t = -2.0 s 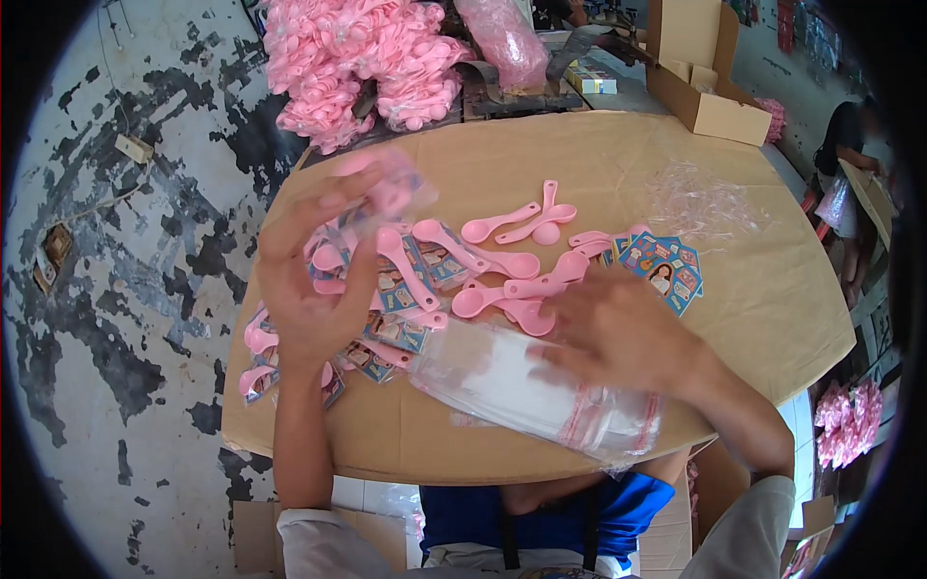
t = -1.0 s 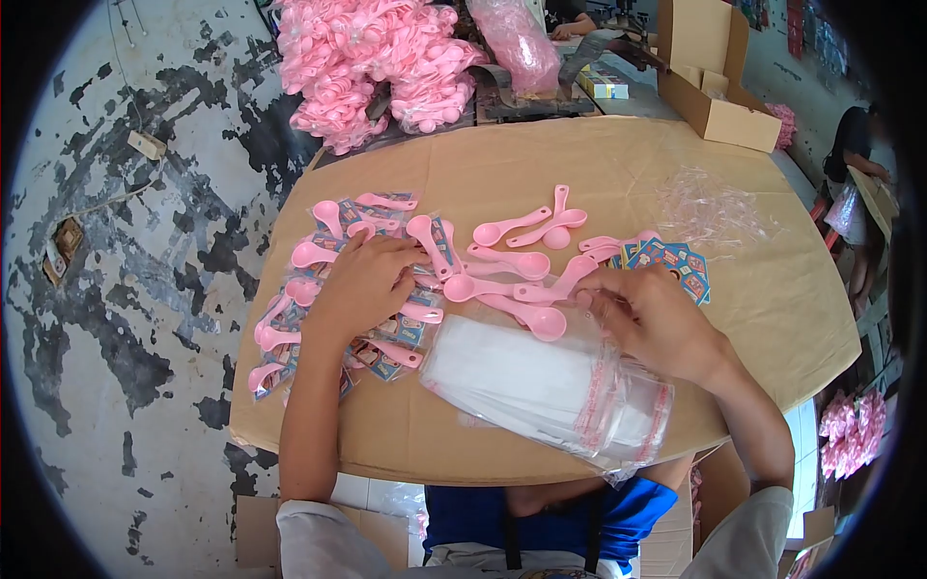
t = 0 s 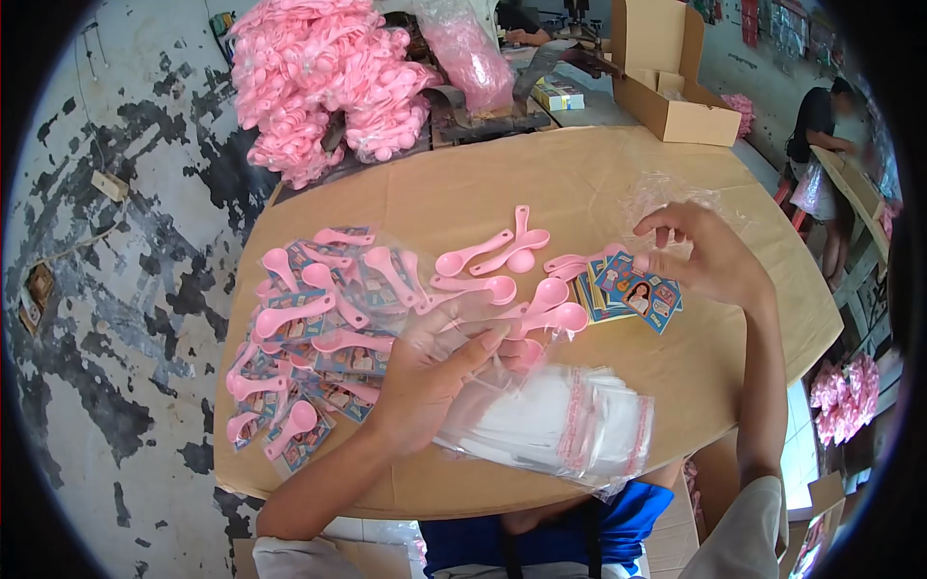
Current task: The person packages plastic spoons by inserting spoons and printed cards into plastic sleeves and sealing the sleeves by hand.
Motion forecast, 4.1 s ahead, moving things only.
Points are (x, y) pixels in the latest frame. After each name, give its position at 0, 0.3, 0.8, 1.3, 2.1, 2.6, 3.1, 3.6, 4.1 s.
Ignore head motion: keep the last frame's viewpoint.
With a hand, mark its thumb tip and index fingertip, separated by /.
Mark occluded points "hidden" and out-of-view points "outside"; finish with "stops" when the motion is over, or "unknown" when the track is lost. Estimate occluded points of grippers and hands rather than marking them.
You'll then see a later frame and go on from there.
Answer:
clear plastic sleeve: (435, 321) (413, 317) (375, 304) (486, 350) (356, 276) (397, 286) (384, 283) (388, 280) (445, 330)
blue printed card: (642, 292) (628, 254) (504, 335) (468, 353) (262, 315) (310, 302) (304, 294) (330, 289) (387, 338)
pink plastic spoon: (479, 287) (479, 287) (479, 287) (479, 287) (479, 287) (480, 271) (553, 265) (530, 245) (494, 314)
left hand: (493, 329)/(501, 303) (474, 327)/(480, 318) (471, 314)/(474, 291) (537, 368)/(528, 318) (369, 283)/(338, 245) (409, 295)/(383, 254) (403, 284)/(381, 253) (400, 287)/(368, 245) (493, 343)/(482, 294)
right hand: (642, 264)/(651, 248) (638, 241)/(642, 242) (543, 337)/(535, 324) (541, 361)/(528, 353) (527, 209)/(515, 227) (496, 285)/(491, 262) (554, 218)/(536, 247) (584, 202)/(558, 220) (537, 302)/(505, 292)

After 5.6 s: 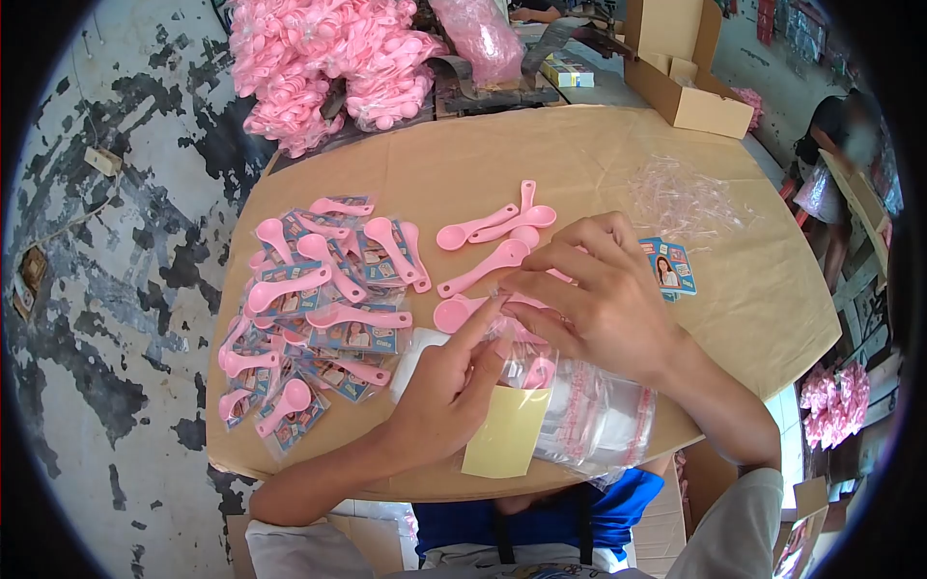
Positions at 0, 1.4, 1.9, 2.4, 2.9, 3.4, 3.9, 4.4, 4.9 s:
clear plastic sleeve: (514, 391) (502, 332) (495, 351) (514, 346) (515, 351) (369, 221) (404, 247) stops
blue printed card: (505, 431) (500, 370) (491, 374) (515, 357) (515, 365) (355, 212) (391, 250) stops
pink plastic spoon: (536, 379) (509, 310) (504, 325) (513, 299) (515, 305) (353, 209) (395, 244) stops
clear plastic sleeve: hidden hidden hidden hidden hidden hidden (510, 370) (456, 300) (431, 275)
blue printed card: (668, 268) (668, 268) (668, 268) (668, 268) (668, 268) (668, 268) (668, 268) (668, 268) (635, 262)
left hand: (503, 344)/(504, 297) (446, 292)/(478, 273) (458, 293)/(485, 260) (472, 309)/(487, 297) (484, 338)/(456, 334) (355, 270)/(335, 279) (531, 441)/(512, 422) (473, 300)/(512, 288) (472, 338)/(493, 327)
right hand: (527, 312)/(524, 286) (520, 324)/(503, 297) (515, 326)/(493, 309) (544, 301)/(519, 299) (558, 315)/(536, 322) (554, 370)/(568, 347) (565, 345)/(564, 336) (562, 338)/(566, 346) (587, 290)/(602, 286)

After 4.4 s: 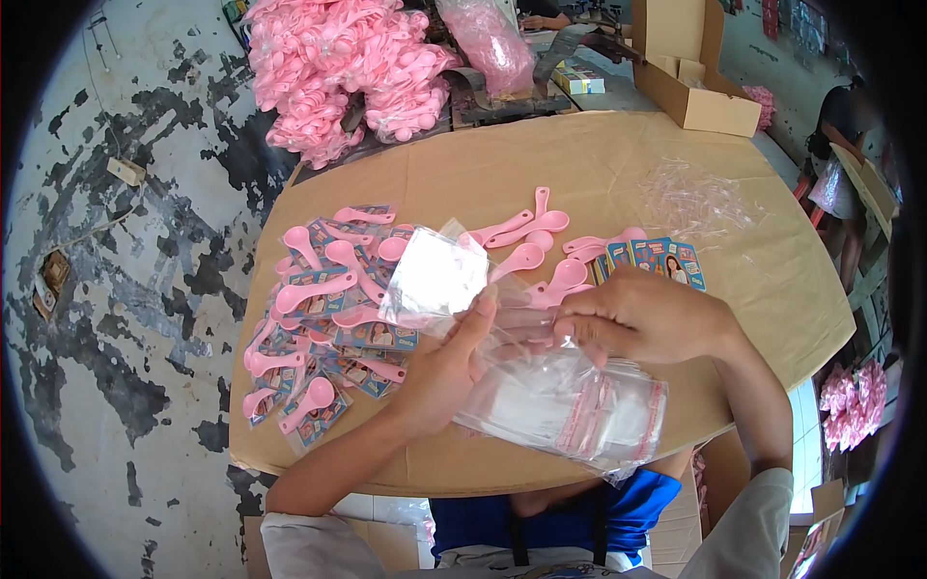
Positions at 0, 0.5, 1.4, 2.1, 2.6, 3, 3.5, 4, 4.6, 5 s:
clear plastic sleeve: (471, 297) (446, 271) (405, 292) (404, 291) (464, 312) (416, 264) (413, 267) (414, 275) (583, 253) (530, 324)
blue printed card: (671, 265) (639, 260) (562, 251) (522, 314) (484, 317) (359, 285) (368, 280) (375, 282) (522, 272) (503, 350)
pink plastic spoon: (532, 227) (532, 227) (532, 227) (532, 227) (532, 227) (532, 227) (526, 214) (548, 241) (629, 257) (523, 334)
left hand: (487, 297)/(524, 286) (483, 329)/(504, 320) (438, 265)/(446, 254) (476, 289)/(470, 271) (467, 307)/(499, 253) (429, 285)/(410, 249) (440, 286)/(420, 234) (437, 300)/(421, 235) (419, 254)/(431, 233) (533, 364)/(524, 285)
right hand: (570, 330)/(576, 340) (595, 287)/(610, 284) (573, 241)/(566, 250) (545, 322)/(521, 302) (530, 323)/(511, 306) (559, 252)/(554, 269) (530, 225)/(533, 214) (570, 220)/(556, 240) (641, 220)/(645, 220) (566, 286)/(540, 254)

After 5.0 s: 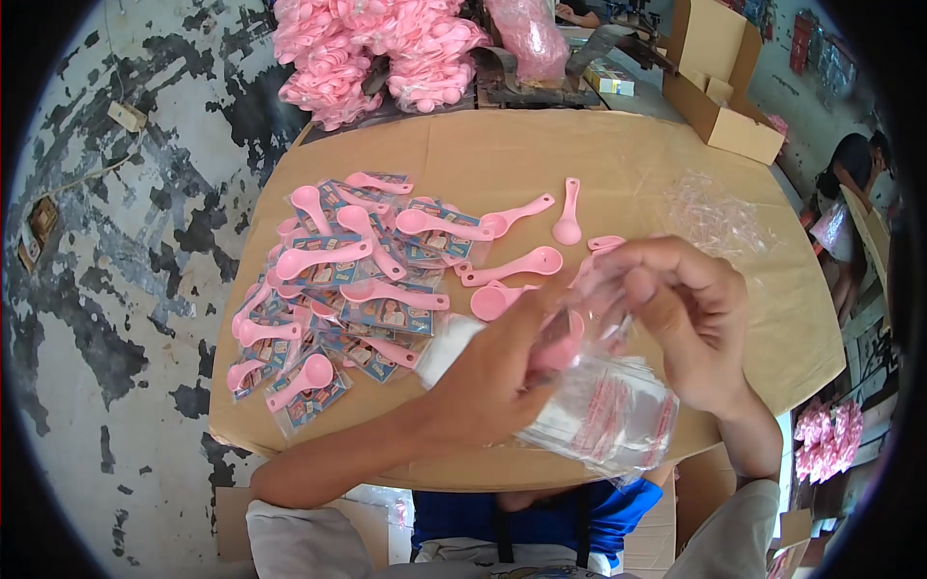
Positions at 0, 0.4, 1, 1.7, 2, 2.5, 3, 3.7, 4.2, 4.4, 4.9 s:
clear plastic sleeve: (579, 321) (555, 334) (541, 388) (514, 334) (529, 350) (551, 353) (550, 345) (549, 356) (543, 326) (388, 195) (318, 225)
blue printed card: (558, 347) (551, 395) (534, 428) (513, 368) (530, 379) (553, 377) (548, 366) (547, 369) (540, 343) (377, 208) (312, 220)
pink plastic spoon: (568, 330) (548, 330) (543, 362) (498, 302) (519, 308) (536, 314) (528, 299) (533, 308) (520, 284) (378, 202) (313, 229)
left hand: (568, 362)/(567, 278) (578, 376)/(601, 323) (534, 325)/(549, 288) (493, 258)/(518, 252) (517, 279)/(540, 278) (523, 282)/(552, 286) (516, 282)/(537, 272) (512, 305)/(526, 308) (528, 327)/(522, 284) (404, 215)/(405, 175) (495, 320)/(487, 308)
right hand: (637, 287)/(612, 250) (593, 274)/(586, 223) (570, 310)/(567, 275) (713, 222)/(709, 216) (665, 231)/(638, 207) (561, 320)/(544, 296) (583, 290)/(563, 266) (599, 308)/(581, 314) (614, 296)/(591, 301) (605, 354)/(602, 339) (564, 429)/(577, 387)

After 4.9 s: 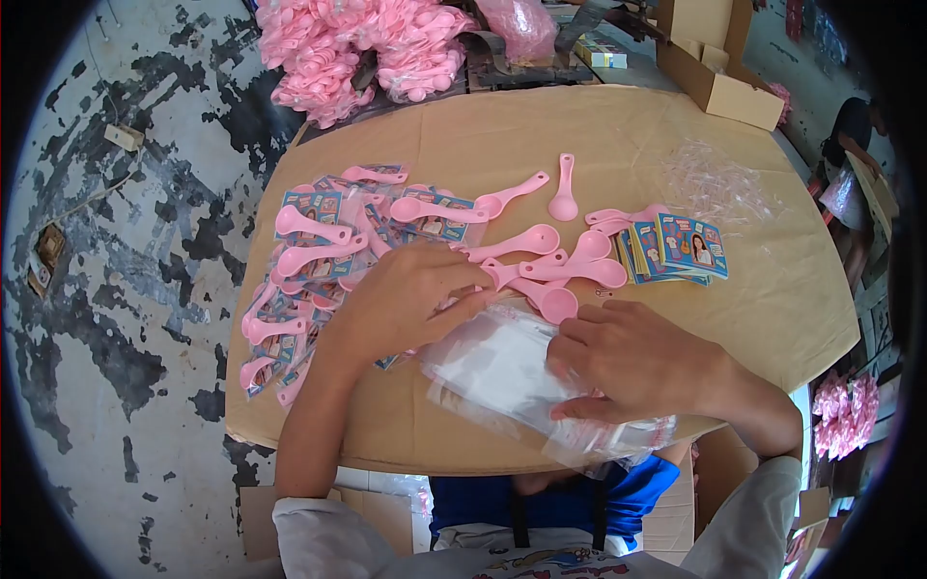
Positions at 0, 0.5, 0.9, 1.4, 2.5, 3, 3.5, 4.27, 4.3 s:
clear plastic sleeve: (514, 362) (549, 291) (468, 262) (458, 251) (402, 227) (447, 230) (509, 324) (418, 230) (419, 231)
blue printed card: (692, 245) (692, 245) (692, 245) (690, 231) (565, 229) (509, 271) (473, 328) (364, 239) (366, 240)
pink plastic spoon: (508, 195) (508, 195) (508, 195) (508, 195) (508, 195) (508, 195) (508, 195) (556, 164) (565, 173)
left hand: (488, 300)/(480, 289) (517, 294)/(535, 246) (512, 270)/(549, 255) (513, 270)/(536, 272) (430, 217)/(457, 211) (489, 244)/(513, 231) (557, 365)/(565, 301) (447, 244)/(421, 186) (448, 242)/(423, 184)
right hand: (566, 409)/(577, 365) (586, 267)/(580, 261) (590, 308)/(587, 292) (697, 221)/(703, 218) (592, 241)/(579, 238) (556, 291)/(538, 278) (540, 314)/(521, 305) (578, 187)/(571, 179) (587, 187)/(580, 180)

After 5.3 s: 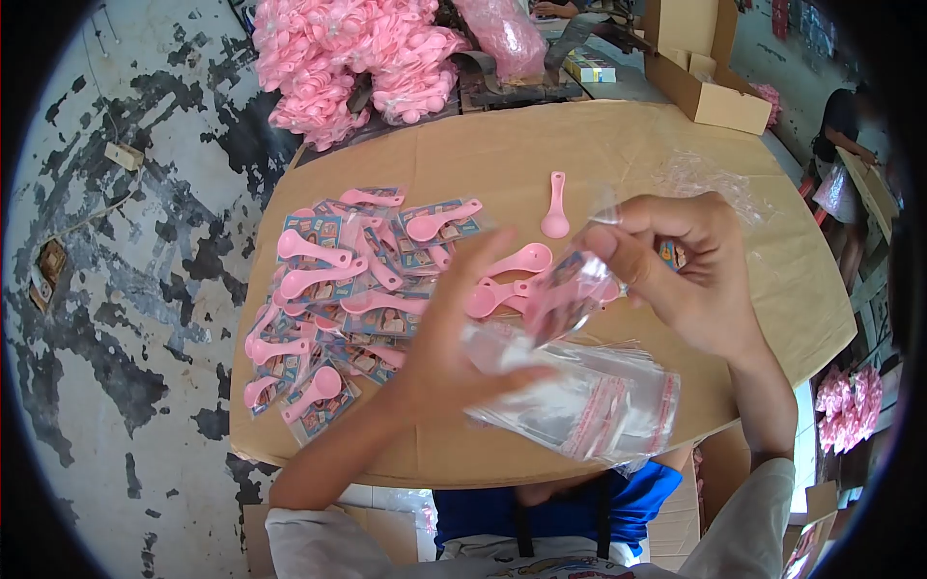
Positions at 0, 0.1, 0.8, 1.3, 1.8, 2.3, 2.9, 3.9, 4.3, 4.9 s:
clear plastic sleeve: (577, 282) (558, 307) (523, 338) (528, 363) (530, 368) (534, 376) (516, 321) (521, 329) (520, 336) (454, 264)
blue printed card: (565, 301) (544, 347) (512, 387) (521, 398) (522, 403) (525, 414) (515, 361) (522, 350) (519, 348) (462, 274)
pink plastic spoon: (562, 295) (553, 313) (534, 329) (545, 340) (548, 347) (554, 361) (524, 299) (529, 289) (530, 289) (446, 215)
left hand: (531, 326)/(514, 228) (558, 361)/(551, 273) (506, 300)/(519, 250) (520, 322)/(516, 254) (524, 332)/(511, 259) (531, 344)/(525, 266) (490, 273)/(517, 255) (504, 291)/(527, 271) (492, 297)/(511, 291) (452, 269)/(432, 223)
right hand: (598, 241)/(591, 246) (581, 268)/(565, 265) (559, 271)/(556, 241) (546, 293)/(544, 268) (545, 296)/(538, 268) (556, 298)/(560, 277) (699, 171)/(691, 171) (550, 286)/(530, 272) (578, 292)/(549, 290) (575, 309)/(568, 302)

